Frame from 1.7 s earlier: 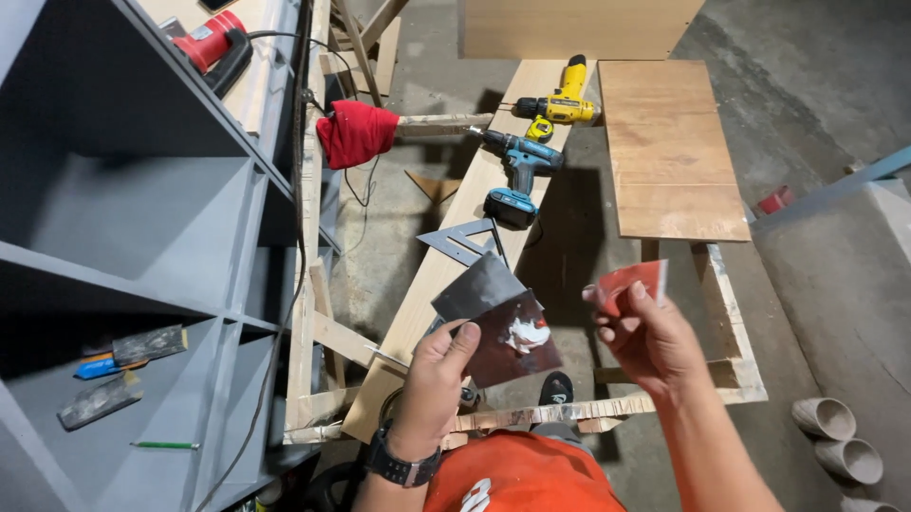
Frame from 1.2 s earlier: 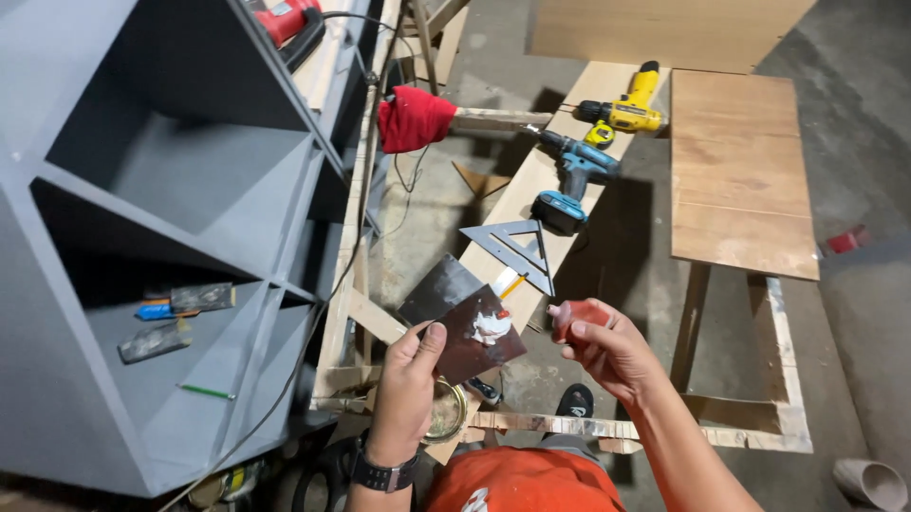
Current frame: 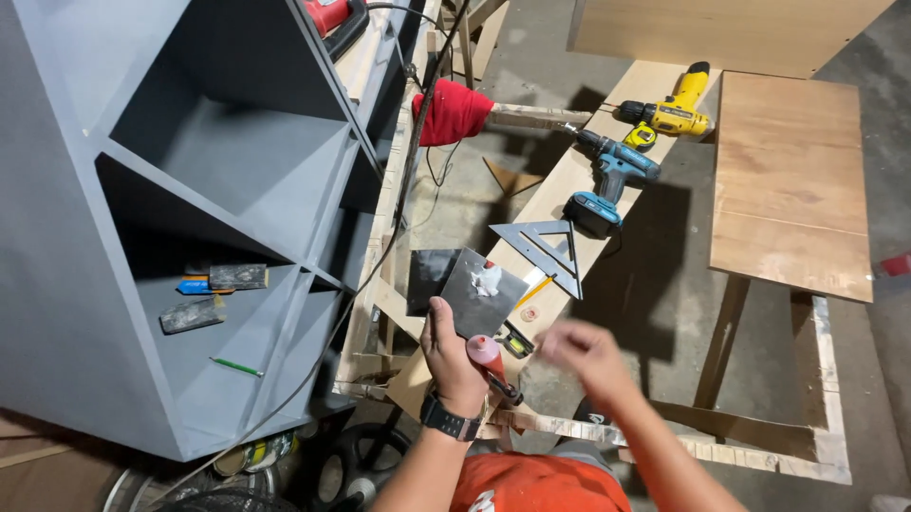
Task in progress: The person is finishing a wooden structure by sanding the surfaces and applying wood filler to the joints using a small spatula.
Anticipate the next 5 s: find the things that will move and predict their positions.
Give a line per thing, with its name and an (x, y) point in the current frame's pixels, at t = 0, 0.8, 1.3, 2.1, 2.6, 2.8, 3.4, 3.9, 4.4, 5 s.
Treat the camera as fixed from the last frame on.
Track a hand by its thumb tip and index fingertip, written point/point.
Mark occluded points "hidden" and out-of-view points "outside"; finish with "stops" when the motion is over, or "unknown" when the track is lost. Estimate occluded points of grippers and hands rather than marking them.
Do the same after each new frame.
pair of metal scrapers with white filler: (467, 290) (479, 287) (544, 278) (576, 294) (576, 299) (565, 295) (534, 291) (495, 302) (451, 329) (501, 465)
small red hardener bottle: (485, 357) (494, 360) (557, 363) (588, 388) (586, 391) (581, 386) (560, 377) (541, 383) (595, 285) (462, 297)
small translucent bottle cap: (528, 313) (574, 297) (590, 346) (614, 387) (604, 387) (597, 382) (571, 374) (543, 382) hidden hidden
left hand: (433, 308)/(457, 309) (443, 297)/(470, 294) (522, 291)/(529, 325) (564, 311)/(569, 332) (567, 318)/(577, 316) (556, 316)/(564, 306) (533, 313)/(539, 300) (505, 329)/(502, 310) (455, 355)/(477, 350) (485, 480)/outside
right hand: (542, 340)/(540, 332) (566, 305)/(564, 290) (598, 363)/(591, 334) (598, 391)/(608, 383) (602, 376)/(630, 409) (597, 409)/(596, 353) (580, 378)/(570, 349) (544, 397)/(541, 372) (626, 294)/(625, 293) (485, 274)/(485, 279)

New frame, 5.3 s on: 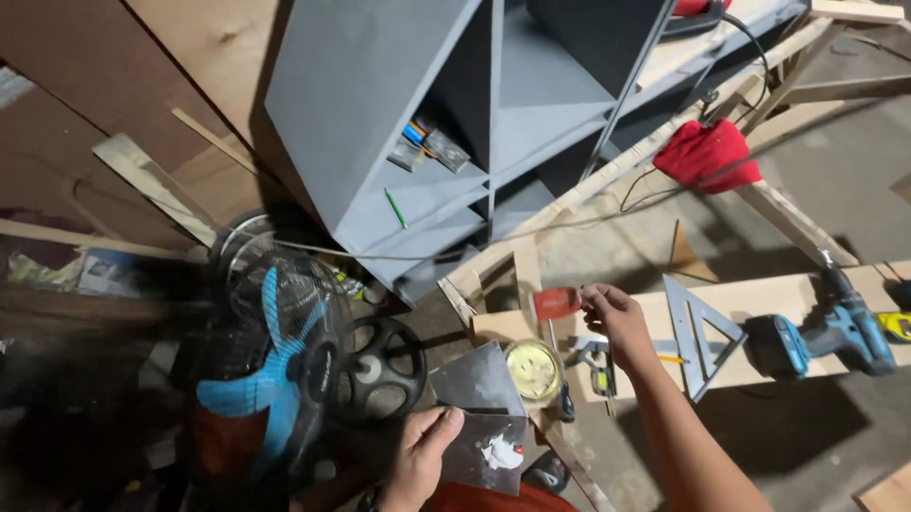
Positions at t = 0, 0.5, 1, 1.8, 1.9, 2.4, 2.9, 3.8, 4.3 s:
pair of metal scrapers with white filler: (480, 418) (501, 363) (518, 375) (610, 499) outside outside outside outside outside
small red hardener bottle: (555, 303) (592, 312) (575, 333) stops
left hand: (457, 409)/(431, 445) (483, 353)/(451, 379) (504, 357)/(468, 374) (593, 481)/(548, 480) outside outside outside outside outside
right hand: (587, 290)/(581, 297) (619, 298)/(608, 285) (586, 310)/(585, 300) outside/(662, 503) outside outside outside outside outside

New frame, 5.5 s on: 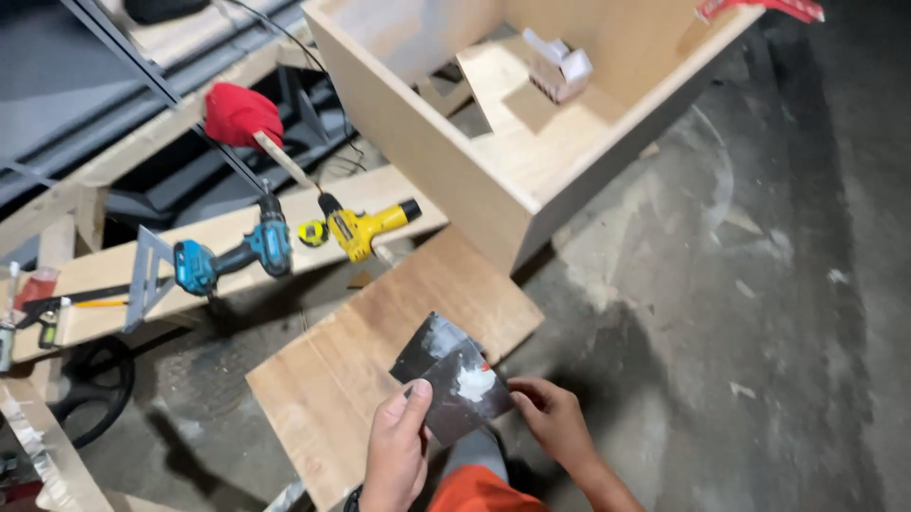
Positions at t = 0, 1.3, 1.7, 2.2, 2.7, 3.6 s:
pair of metal scrapers with white filler: (451, 378) (514, 315) (690, 211) (814, 136) (767, 77) (641, 2)
left hand: (424, 384)/(444, 392) (502, 333)/(507, 331) (691, 215)/(686, 241) (801, 132)/(792, 151) (747, 63)/(748, 71) (630, 1)/(630, 5)
right hand: (515, 396)/(508, 385) (523, 316)/(530, 317) (690, 267)/(675, 268) (830, 180)/(814, 182) (783, 64)/(769, 69) outside

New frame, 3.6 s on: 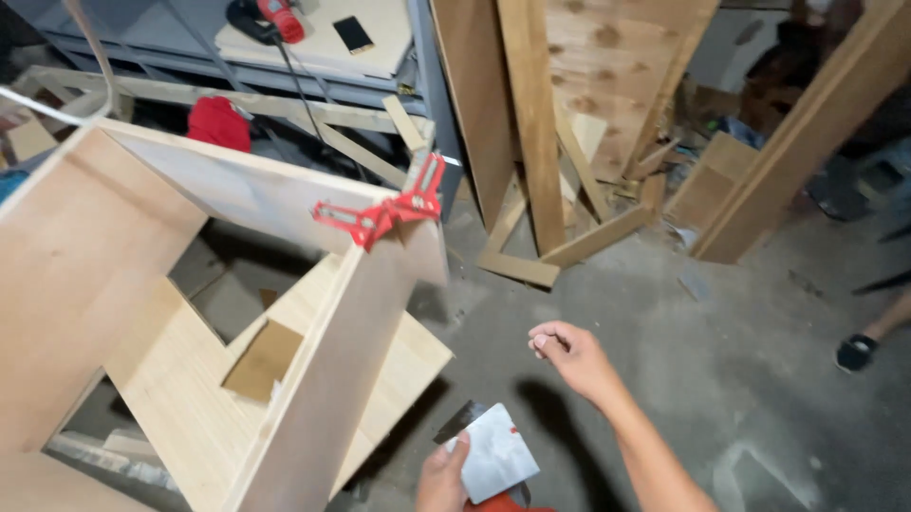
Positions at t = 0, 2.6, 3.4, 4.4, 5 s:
pair of metal scrapers with white filler: (488, 449) (496, 209) outside outside outside
paintbrush with pale handle: hidden hidden (513, 408) outside outside
left hand: (467, 433)/(489, 433) (495, 210)/(504, 215) outside outside outside
right hand: (540, 339)/(531, 338) (356, 49)/(360, 58) (503, 397)/(498, 376) outside outside

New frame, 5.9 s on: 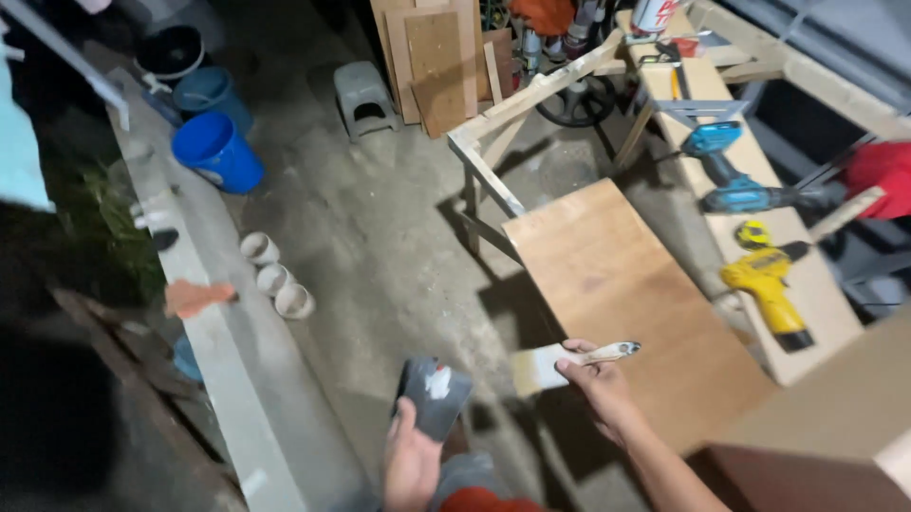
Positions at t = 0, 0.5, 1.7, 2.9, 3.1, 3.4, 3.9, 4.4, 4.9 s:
pair of metal scrapers with white filler: (433, 395) (442, 233) (481, 227) (484, 206) (483, 209) (484, 219) (482, 216) (476, 225) (472, 210)
paintbrush with pale handle: (569, 363) (569, 245) (595, 195) (581, 207) (603, 194) (565, 202) (611, 175) (588, 190) (592, 189)
left hand: (399, 401)/(425, 388) (436, 237)/(428, 234) (462, 237)/(475, 232) (470, 207)/(479, 212) (469, 208)/(478, 217) (467, 219)/(474, 231) (468, 220)/(475, 219) (460, 230)/(471, 229) (455, 214)/(465, 209)
right hand: (561, 363)/(566, 347) (555, 242)/(571, 233) (590, 193)/(586, 196) (575, 212)/(568, 214) (594, 190)/(591, 201) (563, 213)/(553, 199) (608, 179)/(605, 170) (576, 199)/(579, 196) (578, 186)/(575, 190)

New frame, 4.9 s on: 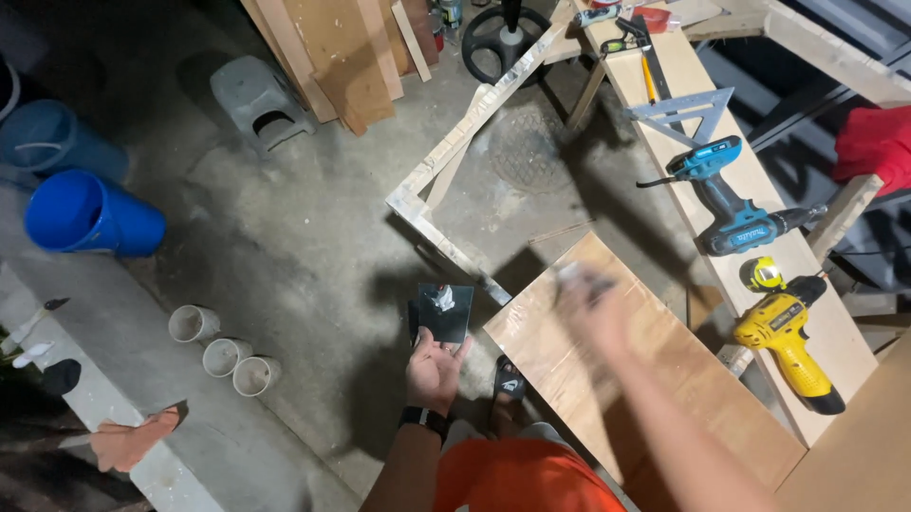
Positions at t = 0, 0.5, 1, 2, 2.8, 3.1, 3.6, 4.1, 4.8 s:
pair of metal scrapers with white filler: (441, 313) (433, 311) (432, 306) (441, 296) (475, 235) (492, 231) (496, 235) (496, 249) (563, 276)
paintbrush with pale handle: (584, 282) (535, 317) (598, 275) (621, 260) (521, 329) (702, 390) (648, 419) (690, 314) (608, 408)
left hand: (422, 326)/(432, 312) (416, 323)/(422, 313) (415, 324)/(422, 313) (417, 310)/(434, 293) (454, 241)/(466, 236) (461, 231)/(474, 234) (476, 222)/(491, 232) (471, 247)/(475, 251) (540, 265)/(548, 277)
right hand: (568, 285)/(562, 279) (528, 339)/(527, 330) (583, 287)/(585, 286) (618, 256)/(621, 242) (509, 329)/(507, 318) (672, 375)/(684, 377) (623, 403)/(639, 394) (673, 323)/(675, 311) (606, 408)/(600, 412)

